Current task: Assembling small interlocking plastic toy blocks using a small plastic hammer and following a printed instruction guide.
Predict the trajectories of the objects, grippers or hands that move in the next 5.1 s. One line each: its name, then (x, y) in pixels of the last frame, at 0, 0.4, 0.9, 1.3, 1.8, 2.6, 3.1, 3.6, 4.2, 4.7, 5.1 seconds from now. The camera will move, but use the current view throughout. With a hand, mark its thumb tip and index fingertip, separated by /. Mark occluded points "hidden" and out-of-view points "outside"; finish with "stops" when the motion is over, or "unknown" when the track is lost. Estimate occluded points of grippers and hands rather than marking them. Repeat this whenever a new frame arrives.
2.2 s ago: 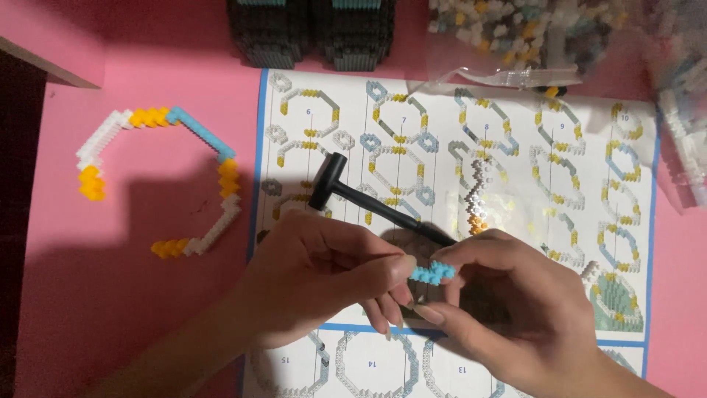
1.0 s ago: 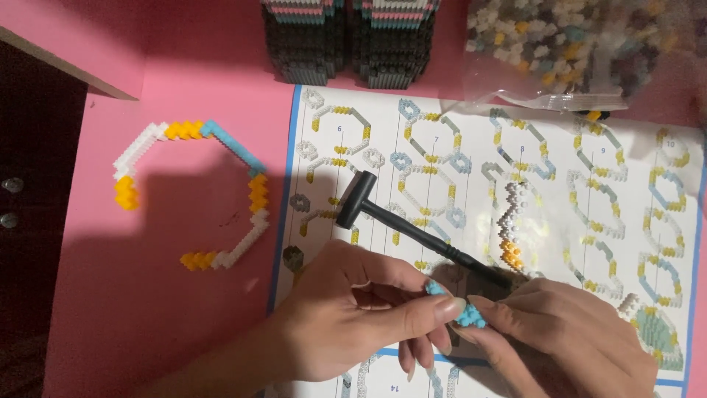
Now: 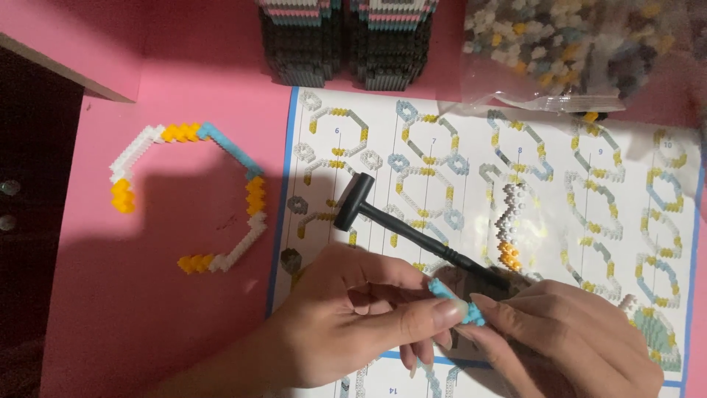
long light blue block assembly: (456, 302) (456, 304) (438, 288) (415, 255) (419, 264) (440, 281) (445, 273) (440, 269) (441, 285) (441, 288) (445, 297)
white and yellow block chain: (509, 254) (509, 254) (509, 254) (509, 254) (559, 248) (492, 287) (489, 299) (475, 287) (474, 357) (473, 361) (472, 366)
left hand: (454, 310)/(456, 325) (454, 318)/(458, 310) (449, 306)/(439, 317) (429, 272)/(430, 290) (432, 281)/(426, 271) (445, 292)/(454, 282) (441, 284)/(457, 265) (440, 289)/(450, 260) (430, 283)/(443, 257) (421, 287)/(440, 263) (430, 295)/(442, 272)
right hand: (459, 322)/(480, 307) (457, 323)/(481, 307) (454, 337)/(506, 288) (502, 242)/(542, 195) (529, 248)/(559, 204) (485, 316)/(492, 239) (472, 303)/(483, 255) (467, 322)/(469, 252) (485, 301)/(486, 320) (484, 295)/(474, 312) (478, 301)/(463, 313)

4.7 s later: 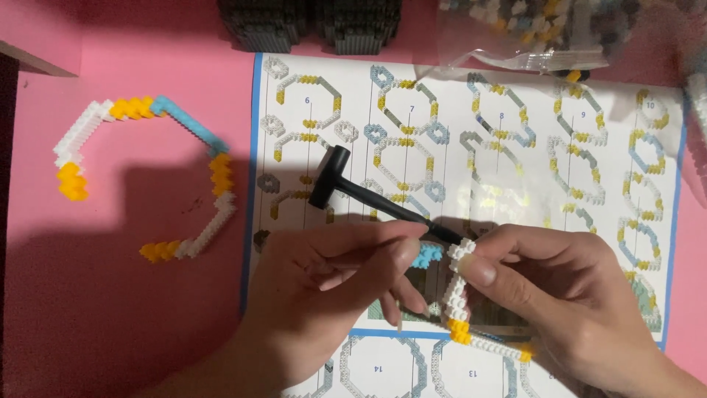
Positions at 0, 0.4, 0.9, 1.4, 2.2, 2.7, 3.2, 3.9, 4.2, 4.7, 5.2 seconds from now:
white and yellow block chain: (460, 331) (459, 334) (457, 332) (461, 331) (456, 330) (454, 328) (453, 327) (456, 328) (455, 326) (451, 321) (450, 320)
left hand: (403, 256)/(423, 232) (412, 264)/(425, 241) (411, 262)/(424, 236) (414, 264)/(425, 240) (411, 260)/(425, 242) (409, 259)/(426, 243) stops
right hand: (470, 264)/(460, 281) (464, 269)/(449, 283) (464, 267)/(449, 284) (466, 268)/(452, 286) (466, 271)/(455, 289) (465, 271)/(459, 294) (465, 272)/(461, 292) (466, 273)/(459, 286) (467, 273)/(460, 286) (463, 272)/(458, 290) (459, 277)/(453, 286)

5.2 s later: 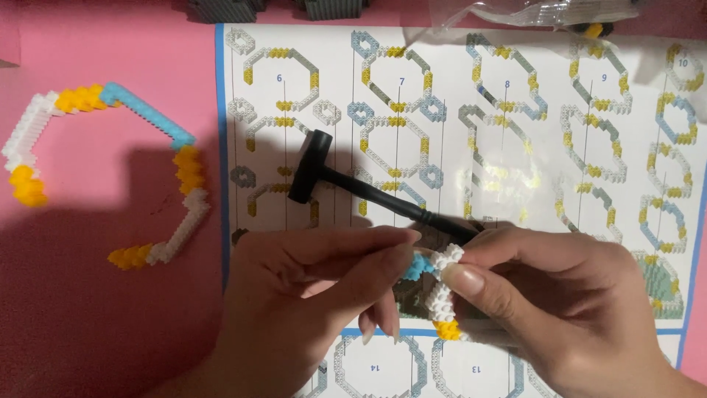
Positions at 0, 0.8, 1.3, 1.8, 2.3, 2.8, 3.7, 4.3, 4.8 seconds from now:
long light blue block assembly: (418, 266) (421, 268) (417, 265) (416, 265) (424, 254) (396, 221) (392, 245) (399, 252) (415, 265)
white and yellow block chain: (447, 327) (452, 327) (448, 322) (444, 317) (443, 314) (462, 280) (468, 336) (439, 351) (444, 349)
left hand: (405, 259)/(421, 244) (407, 264)/(422, 243) (405, 264)/(419, 239) (403, 268)/(416, 237) (403, 260)/(413, 224) (389, 231)/(397, 201) (392, 263)/(400, 233) (412, 274)/(408, 230) (423, 287)/(419, 240)
right hand: (459, 273)/(452, 283) (457, 269)/(455, 291) (454, 267)/(454, 286) (449, 265)/(447, 282) (453, 255)/(451, 280) (494, 233)/(492, 251) (572, 326)/(581, 315) outside/(516, 345) outside/(573, 333)

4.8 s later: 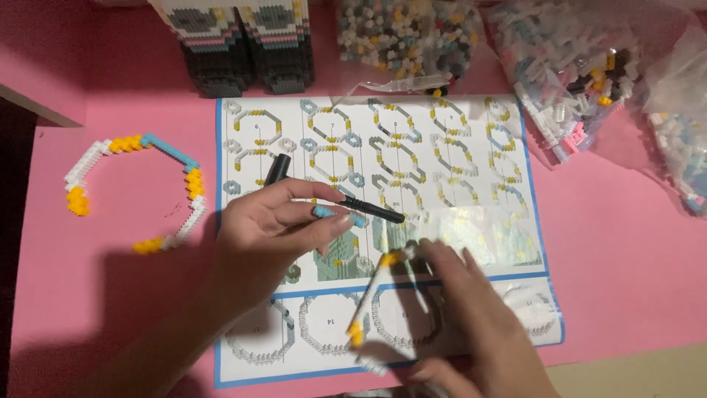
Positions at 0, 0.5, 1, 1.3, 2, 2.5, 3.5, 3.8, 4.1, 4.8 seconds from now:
long light blue block assembly: (339, 216) (343, 221) (350, 219) (352, 233) (376, 281) (376, 284) (343, 207) (350, 215) stops
white and yellow block chain: (373, 287) (411, 255) (412, 256) (410, 255) (410, 255) (410, 255) (444, 241) (462, 233) (459, 228) (494, 204)
left hand: (342, 222)/(343, 206) (347, 229)/(346, 221) (336, 213)/(349, 197) (343, 226)/(343, 216) (373, 268)/(374, 259) (369, 266)/(374, 265) (343, 215)/(349, 207) (348, 219)/(354, 214) stops
right hand: (418, 361)/(436, 248) (457, 305)/(477, 244) (439, 314)/(464, 237) (480, 276)/(485, 240) (387, 301)/(393, 284) (379, 305)/(387, 291) (437, 272)/(455, 204) (465, 254)/(497, 224) (471, 244)/(473, 236) (397, 292)/(416, 188)

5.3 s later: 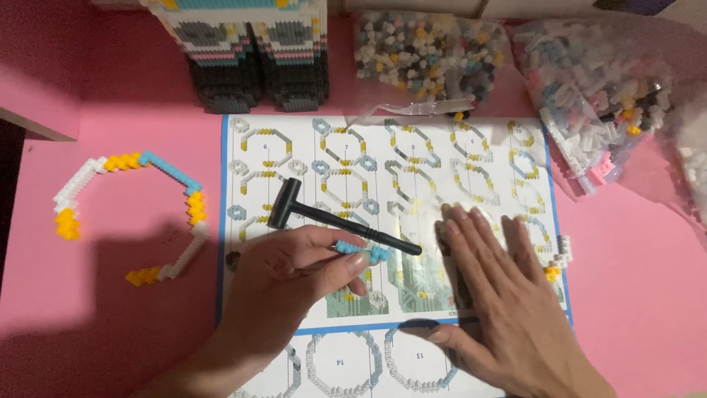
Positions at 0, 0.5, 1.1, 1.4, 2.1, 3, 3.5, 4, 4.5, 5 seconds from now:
long light blue block assembly: (362, 251) (363, 242) (367, 249) (369, 246) (362, 256) (369, 255) (382, 278) (371, 267) (356, 269) (355, 266)
left hand: (365, 258)/(368, 254) (349, 238)/(369, 243) (345, 238)/(370, 245) (339, 235)/(365, 254) (336, 235)/(357, 252) (350, 245)/(355, 252) (357, 257)/(362, 245) (349, 252)/(364, 250) (349, 252)/(351, 298) (350, 250)/(367, 261)
right hand: (427, 337)/(447, 221) (476, 279)/(497, 182) (379, 263)/(380, 242) (383, 256)/(383, 243) (376, 270)/(381, 252) (374, 259)/(380, 250) (396, 300)/(402, 301) unknown

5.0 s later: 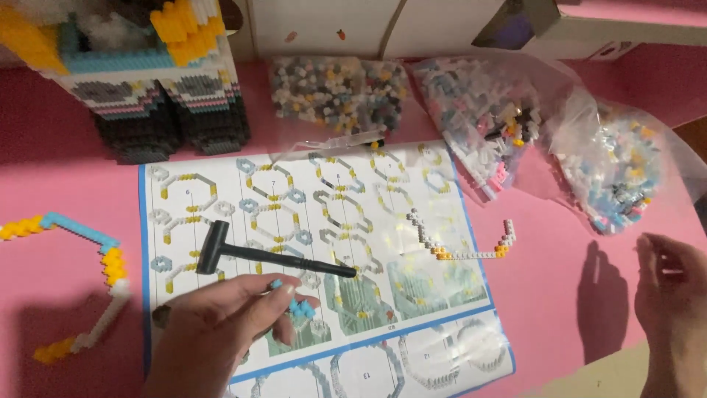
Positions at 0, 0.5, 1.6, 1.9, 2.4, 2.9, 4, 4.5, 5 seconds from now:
long light blue block assembly: (295, 304) (300, 312) (315, 316) (314, 315) (276, 278) (278, 272) (304, 304) stops
small light blue block: hidden hidden hidden hidden (344, 240) (343, 237) (338, 274) (323, 291) (325, 299)
left hand: (287, 289)/(307, 297) (296, 297)/(305, 317) (305, 311)/(316, 303) (305, 303)/(313, 302) (271, 290)/(279, 276) (269, 274)/(289, 264) (293, 303)/(309, 292) (295, 298)/(304, 285) (299, 300)/(305, 294)
right hand: (645, 238)/(641, 240) (493, 139)/(487, 130) (496, 130)/(484, 126) (521, 215)/(501, 198) (355, 234)/(353, 241) (357, 230)/(339, 228) (338, 276)/(342, 269) (332, 288)/(325, 278) (331, 294)/(326, 285)

